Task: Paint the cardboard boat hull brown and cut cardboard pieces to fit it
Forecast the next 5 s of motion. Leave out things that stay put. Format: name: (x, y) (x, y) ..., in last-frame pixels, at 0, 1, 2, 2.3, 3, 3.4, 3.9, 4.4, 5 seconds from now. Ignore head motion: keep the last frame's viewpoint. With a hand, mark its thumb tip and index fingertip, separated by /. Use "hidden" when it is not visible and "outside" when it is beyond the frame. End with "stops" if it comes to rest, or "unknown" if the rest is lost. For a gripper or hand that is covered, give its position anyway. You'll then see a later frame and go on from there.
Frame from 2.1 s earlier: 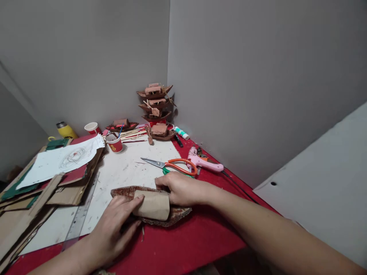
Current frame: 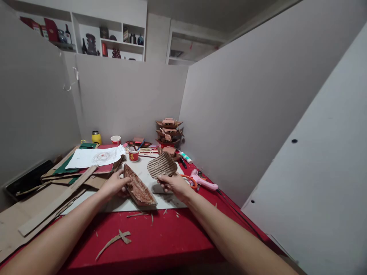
brown cardboard boat hull: (139, 189) (134, 180) (134, 180) (134, 180) (134, 180) (134, 180) (134, 180) (134, 180) (146, 183)
curved corrugated cardboard piece: (162, 166) (146, 190) (156, 204) (157, 198) (152, 189) (140, 179) (134, 180) (136, 181) (143, 179)
left hand: (133, 177)/(130, 173) (145, 183)/(144, 184) (143, 198)/(153, 193) (152, 203)/(157, 190) (151, 194)/(152, 181) (139, 180)/(140, 168) (133, 176)/(133, 170) (133, 179)/(134, 172) (136, 178)/(137, 173)
right hand: (156, 175)/(159, 179) (154, 187)/(153, 190) (160, 209)/(151, 190) (161, 203)/(155, 188) (158, 203)/(152, 179) (149, 183)/(146, 183) (145, 183)/(140, 180) (146, 183)/(142, 181) (150, 181)/(148, 180)

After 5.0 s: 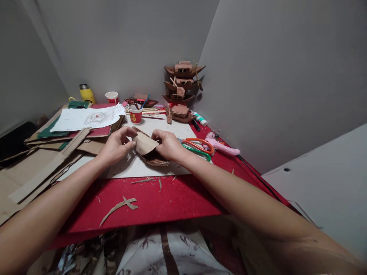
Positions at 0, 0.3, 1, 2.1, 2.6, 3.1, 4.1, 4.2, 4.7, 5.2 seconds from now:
brown cardboard boat hull: (151, 156) (160, 160) (167, 161) (163, 176) (146, 169) (146, 168) (183, 187) stops
curved corrugated cardboard piece: (145, 144) (152, 149) (157, 149) (160, 179) (157, 178) (163, 182) (163, 178) (162, 180) (162, 165) (169, 171)
left hand: (137, 143)/(137, 136) (142, 150)/(141, 144) (145, 150)/(147, 144) (144, 187)/(150, 190) unknown
right hand: (153, 146)/(151, 144) (158, 147)/(158, 147) (162, 150)/(164, 148) (168, 175)/(162, 170) (167, 177)/(170, 177) (165, 176)/(164, 175) (167, 173)/(160, 172) (166, 173)/(156, 167) (177, 166)/(169, 160) (183, 167)/(178, 168)

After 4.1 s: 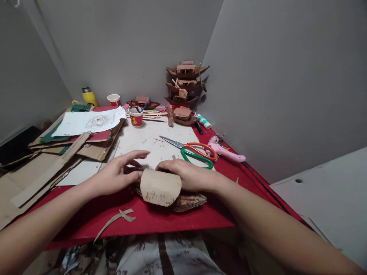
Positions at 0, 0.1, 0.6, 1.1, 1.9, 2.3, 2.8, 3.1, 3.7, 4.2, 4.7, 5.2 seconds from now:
brown cardboard boat hull: (178, 202) (178, 202) (178, 202) (178, 202) (178, 202) (178, 202) (164, 201) (163, 203) (161, 206) (164, 205) (161, 206) (161, 205)
curved corrugated cardboard piece: (160, 187) (159, 189) (160, 173) (166, 179) (173, 184) (171, 184) (166, 184) (165, 189) (170, 193) (173, 197) (172, 197) (171, 194)
left hand: (142, 172)/(149, 155) (148, 178)/(159, 161) (153, 174)/(155, 176) (156, 183)/(157, 186) (154, 183)/(155, 188) (153, 182)/(157, 187) (153, 182)/(156, 188) (154, 182)/(155, 188) (151, 185)/(156, 190) (144, 188)/(153, 194) stops
right hand: (165, 180)/(158, 179) (164, 180)/(154, 175) (175, 174)/(167, 168) (181, 176)/(176, 177) (185, 174)/(180, 180) (189, 199)/(167, 176) (176, 194)/(161, 181) (178, 199)/(161, 190) (180, 205)/(170, 183) (182, 216)/(171, 172) (181, 214)/(171, 177) (179, 206)/(170, 179)

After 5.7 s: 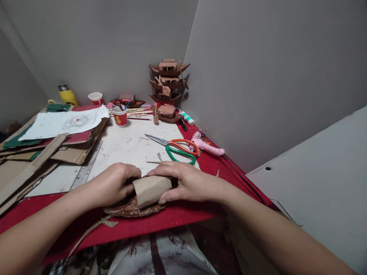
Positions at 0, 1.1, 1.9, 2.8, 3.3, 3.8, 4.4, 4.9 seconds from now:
curved corrugated cardboard piece: (151, 190) (152, 172) (132, 161) (127, 161) (128, 168) (134, 163) (130, 186) (117, 219)
left hand: (132, 186)/(137, 191) (126, 158)/(132, 149) (130, 171)/(124, 176) (131, 173)/(127, 181) (136, 180)/(137, 184) (137, 176)/(138, 180) (126, 182)/(138, 173) (116, 196)/(122, 188)
right hand: (159, 206)/(147, 176) (156, 188)/(146, 159) (131, 182)/(133, 145) (133, 176)/(127, 155) (136, 183)/(128, 166) (137, 179)/(126, 159) (137, 190)/(121, 177) (127, 209)/(125, 201)

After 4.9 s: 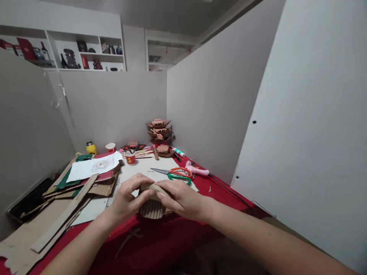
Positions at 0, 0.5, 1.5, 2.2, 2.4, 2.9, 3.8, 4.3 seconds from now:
curved corrugated cardboard piece: (153, 202) (153, 215) (150, 214) (162, 220) (163, 222) (162, 217) (161, 219) (162, 222)
left hand: (151, 190)/(154, 185) (152, 194)/(154, 195) (155, 197)/(156, 195) (166, 205)/(165, 203) (166, 204)/(165, 203) (165, 205)/(164, 199) (164, 204)/(164, 203) (166, 208)/(166, 205)
right hand: (157, 196)/(154, 197) (157, 200)/(163, 208) (155, 195)/(163, 205) (166, 205)/(172, 214) (166, 206)/(174, 216) (167, 202)/(166, 206) (164, 203)/(164, 209) (166, 206)/(165, 211)

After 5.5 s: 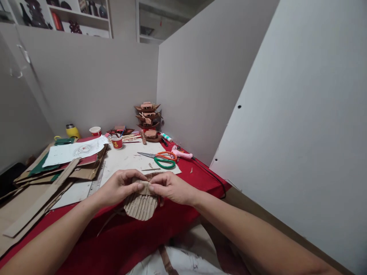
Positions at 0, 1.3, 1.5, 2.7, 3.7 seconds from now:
curved corrugated cardboard piece: (142, 202) (134, 176) (135, 169) (138, 156) (126, 146)
left hand: (145, 186)/(147, 185) (136, 163)/(136, 170) (136, 158)/(138, 164) (131, 150)/(132, 146) (124, 148)/(127, 152)
right hand: (146, 189)/(150, 196) (140, 168)/(148, 172) (142, 166)/(150, 170) (147, 156)/(150, 163) (152, 153)/(148, 148)

